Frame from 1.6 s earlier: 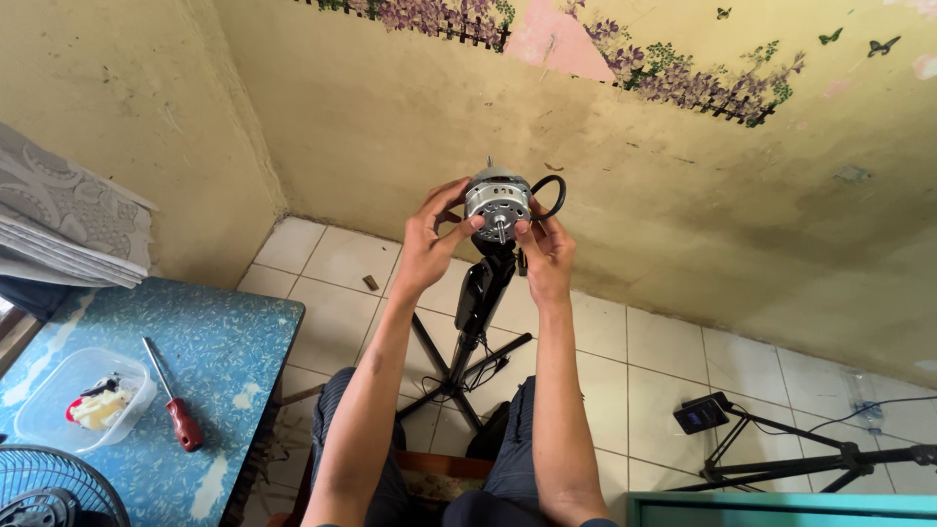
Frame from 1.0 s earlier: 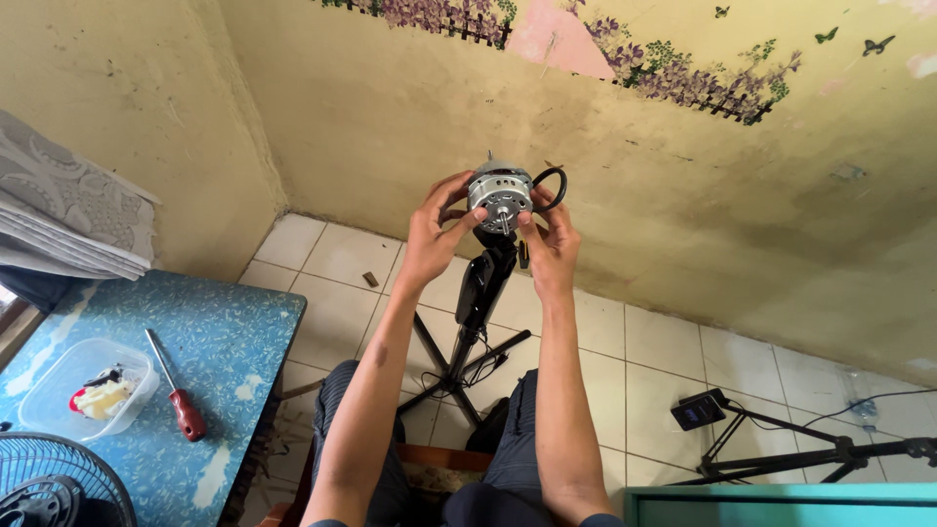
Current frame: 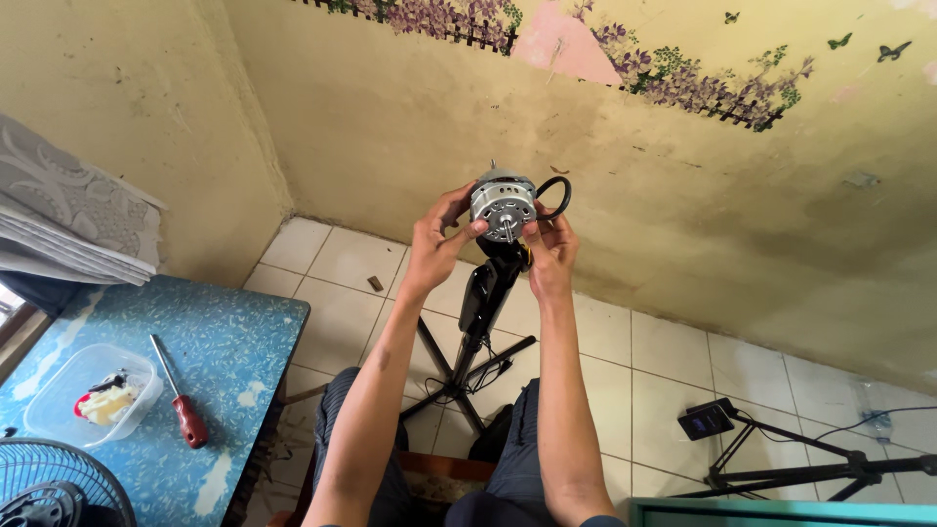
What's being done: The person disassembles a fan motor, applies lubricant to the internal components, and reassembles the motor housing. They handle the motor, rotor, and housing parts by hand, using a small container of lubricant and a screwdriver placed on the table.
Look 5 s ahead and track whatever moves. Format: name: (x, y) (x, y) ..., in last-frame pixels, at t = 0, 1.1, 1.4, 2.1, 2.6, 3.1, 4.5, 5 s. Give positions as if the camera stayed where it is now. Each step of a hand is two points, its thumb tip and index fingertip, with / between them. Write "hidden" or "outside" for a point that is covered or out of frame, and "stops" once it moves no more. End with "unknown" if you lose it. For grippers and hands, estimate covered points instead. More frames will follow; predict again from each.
left hand: (488, 223)/(478, 181) (476, 216)/(465, 173) (480, 216)/(476, 176) (478, 220)/(473, 181) (471, 223)/(462, 179) (469, 226)/(462, 186) (481, 240)/(494, 230) (481, 227)/(498, 225)

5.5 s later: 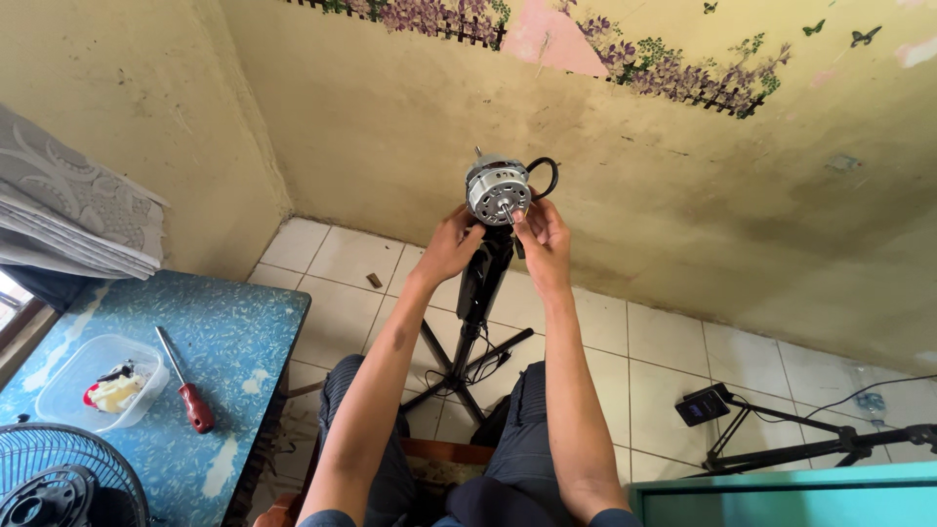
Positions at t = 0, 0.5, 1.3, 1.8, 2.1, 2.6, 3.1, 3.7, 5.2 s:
left hand: (479, 226)/(485, 218) (449, 238)/(445, 208) (415, 258)/(414, 230) (474, 214)/(460, 179) (479, 213)/(465, 191) (501, 212)/(463, 169) (483, 217)/(470, 170) (476, 212)/(474, 172) (500, 223)/(476, 174)
right hand: (516, 213)/(523, 191) (527, 239)/(539, 235) (488, 246)/(494, 244) (530, 211)/(521, 197) (522, 210)/(515, 194) (522, 213)/(520, 201) (524, 202)/(520, 196) (503, 204)/(497, 202) (514, 195)/(500, 198)

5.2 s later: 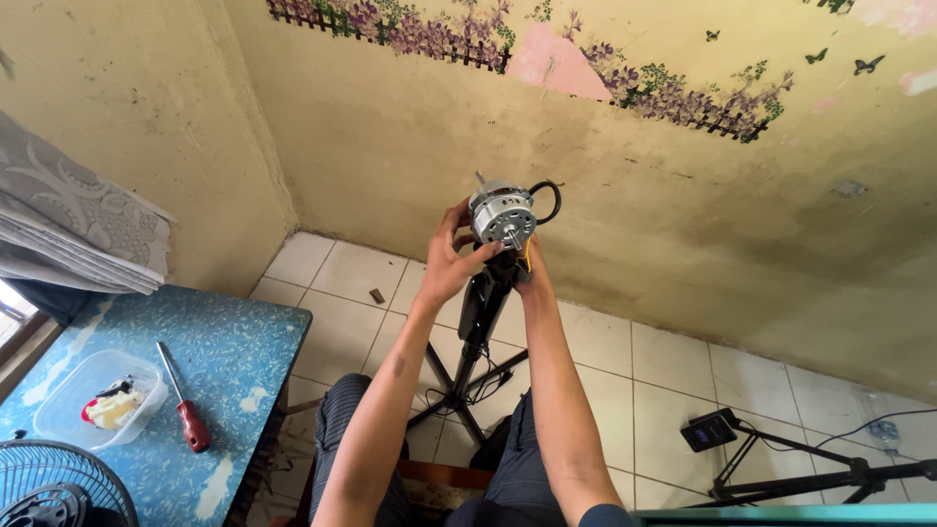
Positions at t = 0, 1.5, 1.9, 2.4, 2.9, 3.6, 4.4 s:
silver fan motor: (502, 215) (478, 206) (477, 206) (483, 205) stops
left hand: (498, 246)/(475, 197) (450, 216)/(464, 195) (449, 216)/(457, 213) (489, 248)/(473, 224) (499, 257)/(471, 210) (483, 233)/(469, 212) (473, 225)/(468, 197)
right hand: (514, 216)/(500, 218) (502, 225)/(491, 216) (505, 226)/(494, 216) (506, 227)/(493, 225) (501, 223)/(486, 227) (506, 227)/(494, 228) (504, 226)/(485, 232)

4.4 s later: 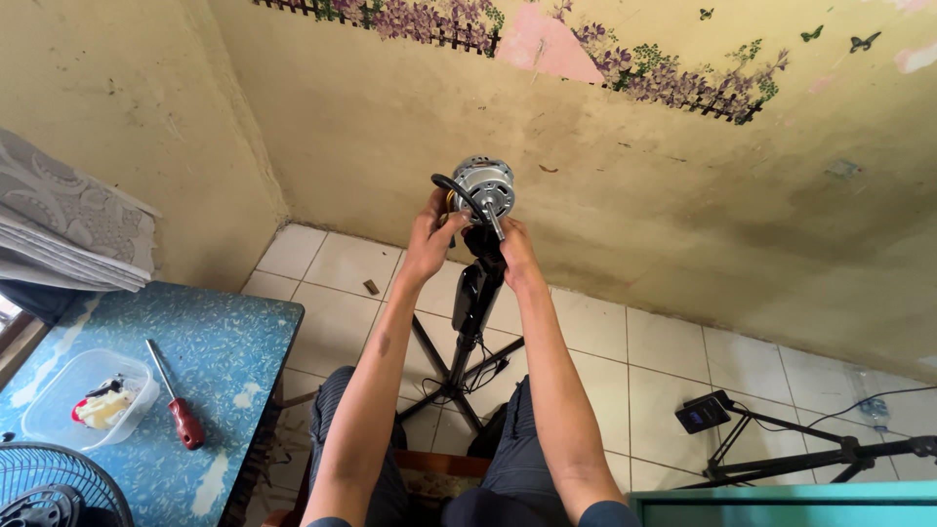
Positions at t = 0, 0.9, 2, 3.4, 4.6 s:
left hand: (465, 214)/(460, 186) (459, 236)/(455, 223) (475, 229)/(463, 199) (492, 240)/(455, 202) (498, 235)/(462, 195)
right hand: (497, 215)/(478, 221) (505, 213)/(492, 215) (507, 217)/(499, 212) (509, 223)/(497, 213) (521, 221)/(522, 215)

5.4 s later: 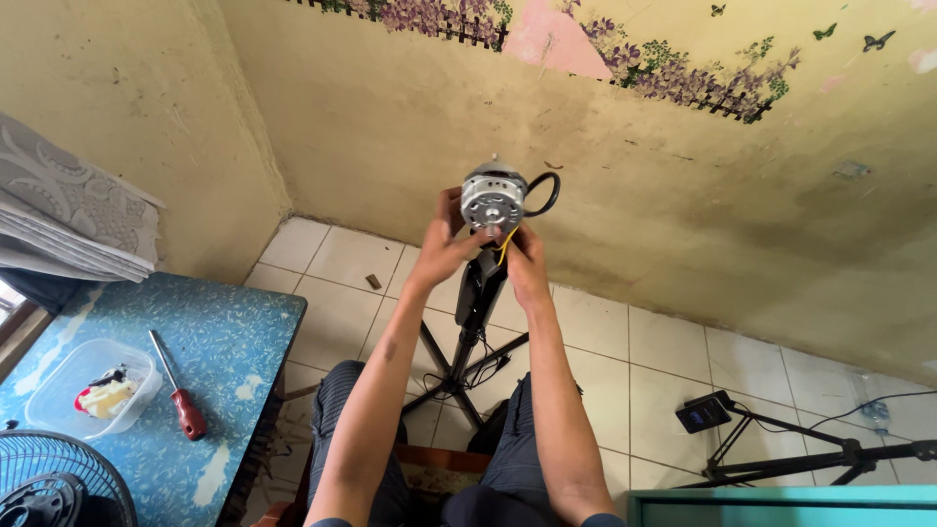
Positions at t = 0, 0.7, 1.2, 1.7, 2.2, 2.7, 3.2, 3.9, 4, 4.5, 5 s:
silver fan motor: (493, 199) (477, 187) (487, 188) (484, 188) (483, 180) (475, 161) (462, 171) (455, 212) (452, 210) (447, 202) (449, 192)
black pedestal fan stand: (476, 297) (476, 297) (476, 297) (476, 297) (475, 294) (478, 271) (483, 263) (475, 290) stops
left hand: (495, 232)/(470, 190) (443, 209)/(452, 197) (484, 226)/(468, 202) (475, 230)/(472, 207) (474, 224)/(479, 216) (470, 215)/(475, 201) (462, 228)/(464, 218) (457, 251)/(423, 211) (452, 253)/(425, 211) (447, 246)/(428, 215) (451, 245)/(425, 201)
right hand: (502, 231)/(495, 222) (496, 228)/(494, 221) (487, 244)/(502, 221) (489, 247)/(498, 219) (493, 235)/(497, 211) (504, 209)/(497, 193) (504, 202)/(488, 196) (498, 218)/(484, 211) (495, 215)/(482, 210) (489, 251)/(499, 207) (470, 240)/(487, 216)

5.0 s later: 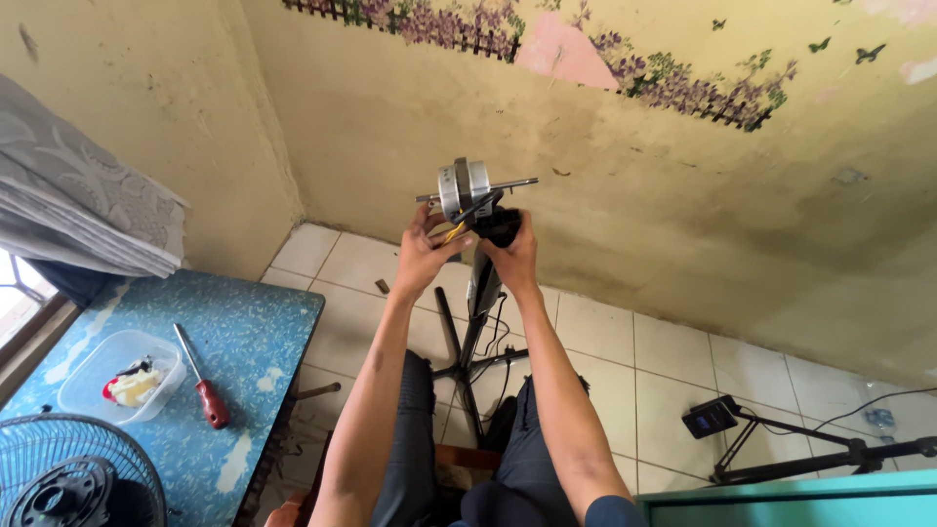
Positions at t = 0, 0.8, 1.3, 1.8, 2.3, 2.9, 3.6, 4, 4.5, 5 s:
silver fan motor: (464, 190) (477, 209) (475, 218) (478, 215) (481, 216) (484, 217) (485, 210) (484, 210) (482, 209) (491, 212)
left hand: (466, 241)/(441, 199) (464, 252)/(449, 219) (452, 257)/(445, 222) (470, 249)/(451, 226) (485, 260)/(453, 226) (482, 264)/(464, 227) (484, 277)/(460, 227) (487, 277)/(460, 231) (479, 264)/(457, 225) (482, 270)/(474, 241)
right hand: (483, 238)/(501, 214) (489, 248)/(496, 206) (544, 231)/(542, 196) (540, 258)/(533, 257) (531, 274)/(518, 274) (513, 281)/(509, 284) (501, 282)/(494, 281) (497, 272)/(498, 282) (493, 277)/(493, 280) (486, 251)/(532, 217)

